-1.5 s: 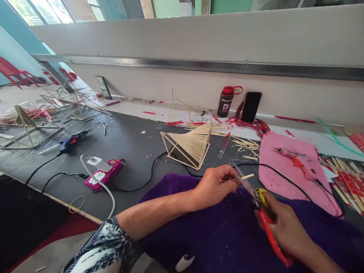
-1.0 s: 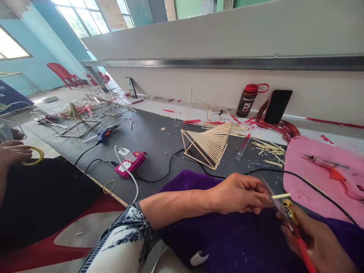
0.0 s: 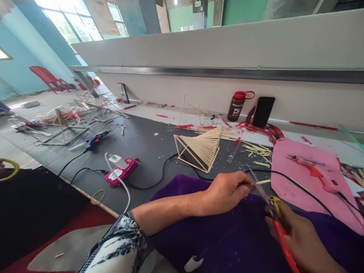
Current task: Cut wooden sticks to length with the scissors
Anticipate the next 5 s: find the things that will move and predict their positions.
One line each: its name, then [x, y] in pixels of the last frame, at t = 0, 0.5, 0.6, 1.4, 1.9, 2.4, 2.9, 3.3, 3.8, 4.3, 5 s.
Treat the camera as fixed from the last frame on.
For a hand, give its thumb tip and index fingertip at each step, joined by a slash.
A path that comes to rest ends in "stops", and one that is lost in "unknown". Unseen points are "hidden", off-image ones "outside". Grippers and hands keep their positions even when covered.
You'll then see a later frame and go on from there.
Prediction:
scissors with red and yellow handles: [273, 212] [274, 219] [274, 219] [276, 214] [277, 218] [281, 228] [274, 215] [275, 216] [278, 220] stops
thin wooden stick: [256, 184] [258, 190] [260, 191] [256, 180] [257, 189] [262, 202] [253, 181] [253, 183] [259, 192] [257, 189] [258, 188]
left hand: [249, 190]/[254, 194] [261, 194]/[255, 199] [265, 195]/[256, 199] [253, 185]/[252, 188] [262, 195]/[255, 197] [266, 207]/[262, 212] [248, 187]/[248, 189] [248, 189]/[249, 192] [265, 199]/[253, 198] [259, 196]/[254, 198] [262, 193]/[254, 198]
right hand: [269, 222]/[267, 213] [269, 224]/[270, 222] [271, 224]/[271, 222] [270, 218]/[273, 216] [271, 222]/[275, 224] [277, 229]/[280, 230] [269, 219]/[272, 216] [269, 222]/[273, 219] [277, 224]/[280, 224] [278, 221]/[278, 220] [279, 223]/[277, 222]

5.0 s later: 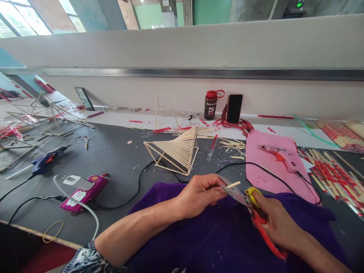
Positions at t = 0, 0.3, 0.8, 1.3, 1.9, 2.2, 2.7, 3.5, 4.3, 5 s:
scissors with red and yellow handles: [254, 209] [256, 213] [251, 207] [253, 210] [256, 208] [252, 206] [251, 209] [250, 216] [257, 210] [225, 225]
thin wooden stick: [228, 187] [230, 196] [226, 178] [227, 188] [228, 188] [225, 179] [227, 185] [233, 195] [222, 183] [179, 193]
left hand: [231, 192]/[226, 197] [233, 205]/[229, 205] [223, 183]/[223, 187] [231, 193]/[227, 197] [230, 196]/[228, 198] [225, 185]/[223, 188] [222, 193]/[225, 197] [236, 202]/[229, 202] [225, 187]/[221, 190] [226, 202]/[233, 205]
right hand: [254, 213]/[251, 213] [256, 214]/[255, 217] [250, 210]/[249, 209] [253, 212]/[252, 213] [255, 209]/[257, 212] [251, 208]/[250, 207] [245, 212]/[248, 211] [249, 222]/[246, 214] [262, 225]/[257, 207] [250, 209]/[240, 195]

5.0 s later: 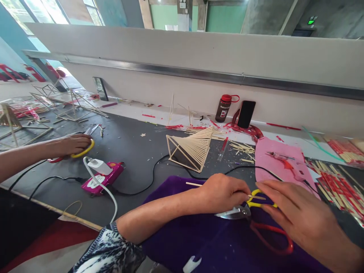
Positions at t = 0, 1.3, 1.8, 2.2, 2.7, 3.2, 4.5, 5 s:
thin wooden stick: [199, 185] [201, 184] [201, 187] [200, 187] [203, 185] [206, 201] [251, 185] [257, 192]
left hand: [246, 196]/[251, 200] [239, 196]/[237, 196] [239, 197]/[236, 198] [238, 196]/[235, 198] [247, 208]/[242, 205] [260, 235]/[270, 242] [247, 193]/[250, 191] [252, 211]/[253, 206]
right hand: [267, 205]/[258, 191] [243, 195]/[249, 205] [242, 196]/[247, 207] [241, 195]/[246, 206] [248, 201]/[253, 214] [252, 160]/[250, 162] unknown

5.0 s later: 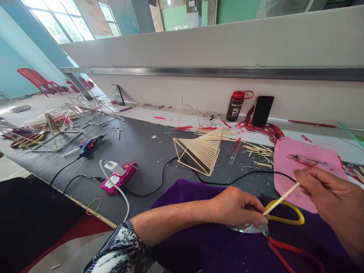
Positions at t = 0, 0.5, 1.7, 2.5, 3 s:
thin wooden stick: [276, 204] [276, 202] [245, 177] [227, 159] [197, 140]
left hand: [269, 226]/[270, 220] [269, 217]/[271, 221] [230, 177]/[235, 173] [174, 144]/[171, 143] [170, 124]/[168, 115]

